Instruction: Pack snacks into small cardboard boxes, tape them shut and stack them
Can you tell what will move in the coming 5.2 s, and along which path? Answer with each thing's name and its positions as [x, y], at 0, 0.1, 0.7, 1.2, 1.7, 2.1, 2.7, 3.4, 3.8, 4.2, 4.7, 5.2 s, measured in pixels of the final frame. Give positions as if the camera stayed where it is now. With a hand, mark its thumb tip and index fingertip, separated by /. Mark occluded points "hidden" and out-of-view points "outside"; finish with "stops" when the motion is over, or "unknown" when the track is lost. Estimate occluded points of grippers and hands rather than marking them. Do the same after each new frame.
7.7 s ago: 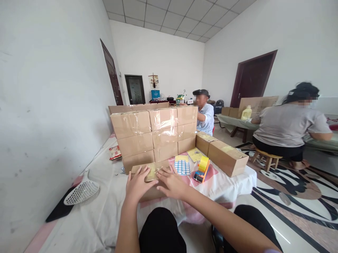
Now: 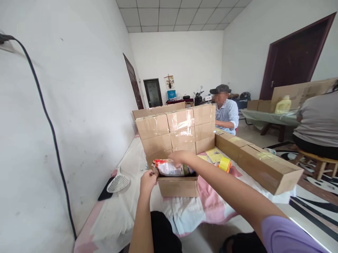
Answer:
small cardboard box: [177, 181] [177, 180] [177, 178] [179, 179] [178, 178] [179, 179] [183, 175] stops
red and white snack packet: [172, 167] [168, 168] [167, 171] [176, 172] hidden hidden hidden hidden hidden hidden hidden hidden
orange and blue tape dispenser with yellow roll: [224, 166] [224, 166] [224, 166] [224, 166] [224, 166] [224, 166] [222, 170] [221, 186] [222, 187] [225, 180] [261, 178] [222, 174]
left hand: [157, 175]/[156, 175] [157, 176]/[156, 175] [158, 175]/[158, 175] [168, 173]/[167, 168] [166, 174]/[159, 164] [172, 175]/[175, 169] [184, 178]/[183, 167] [220, 194]/[218, 190] [223, 194]/[225, 199] [223, 202]/[224, 207] [207, 196]/[210, 198] [199, 184]/[195, 183]
right hand: [179, 167]/[173, 164] [176, 167]/[171, 163] [175, 175]/[170, 172] [193, 168]/[189, 168] [197, 161]/[191, 157] [189, 166]/[186, 166] [228, 165]/[233, 165] [228, 178]/[219, 176] [231, 178]/[229, 188] [239, 169]/[230, 175] [275, 168]/[266, 171] [222, 166]/[222, 167]

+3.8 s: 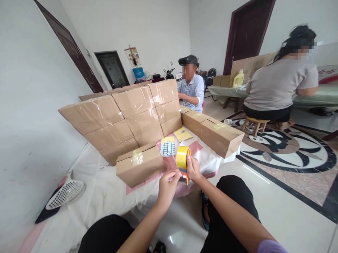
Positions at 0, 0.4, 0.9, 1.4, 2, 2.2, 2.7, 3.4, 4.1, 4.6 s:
orange and blue tape dispenser with yellow roll: [183, 164] [185, 158] [213, 149] [184, 152] stops
left hand: [180, 173]/[183, 177] [182, 180]/[183, 183] [167, 178]/[171, 178] [154, 172]/[155, 169] [159, 174]/[156, 164] [156, 178]/[156, 178] [139, 156]/[137, 147] [148, 165]/[146, 152] [147, 166]/[146, 153] [147, 165]/[145, 150]
right hand: [188, 156]/[187, 165] [195, 145]/[189, 152] [223, 138]/[217, 142] [184, 145]/[185, 145] [164, 170]/[163, 173] [159, 147]/[161, 151] [139, 142]/[143, 143] [146, 149]/[149, 150] [147, 137]/[149, 141] [145, 146]/[147, 150]

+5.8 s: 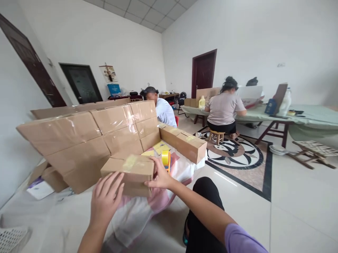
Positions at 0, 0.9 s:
small cardboard box: [129, 174] [213, 161]
left hand: [121, 185]/[124, 173] [107, 200]/[111, 188]
right hand: [145, 186]/[149, 157] [223, 168]/[231, 154]

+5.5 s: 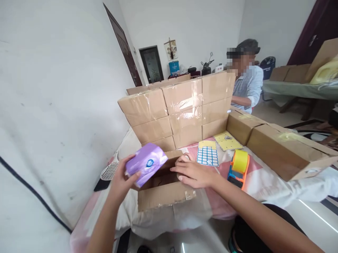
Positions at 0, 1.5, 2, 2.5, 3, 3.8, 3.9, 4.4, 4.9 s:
small cardboard box with old tape: [165, 184] [169, 181] [170, 180] [170, 178] [169, 179] [168, 180] [166, 180] [167, 175] [169, 175]
purple soft packet: [146, 163] [169, 165] [168, 173] [171, 171] [167, 172] [170, 174] [170, 174] [170, 174] hidden
left hand: [138, 170]/[133, 158] [156, 178]/[165, 163] [163, 178]/[166, 178] [171, 169]/[163, 165] [157, 169]/[153, 159] [149, 170]/[153, 160] [133, 169]/[137, 160] [148, 183]/[148, 174] [161, 186]/[162, 174]
right hand: [179, 179]/[170, 173] [196, 178]/[195, 167] [197, 177]/[195, 167] [196, 174]/[195, 165] [196, 173]/[195, 163] [193, 174]/[193, 163] [192, 175]/[195, 159] [190, 164]/[186, 154] [189, 158]/[185, 149]

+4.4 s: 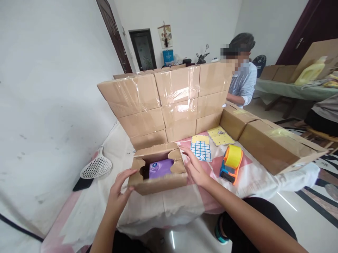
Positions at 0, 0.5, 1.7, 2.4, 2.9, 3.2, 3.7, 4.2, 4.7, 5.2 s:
orange and blue tape dispenser with yellow roll: [231, 164] [231, 164] [228, 188] [245, 178] [250, 175] [253, 173] [232, 181] stops
left hand: [136, 180]/[137, 170] [151, 182]/[152, 170] [215, 193]/[215, 190] [231, 207]/[219, 207] [212, 199]/[207, 200] [200, 189]/[192, 184] [192, 193]/[185, 185] [181, 192]/[175, 181] [174, 175]/[170, 165] [172, 177]/[169, 167]
right hand: [184, 158]/[179, 148] [183, 152]/[178, 143] [235, 178]/[222, 179] [251, 164]/[237, 169] unknown

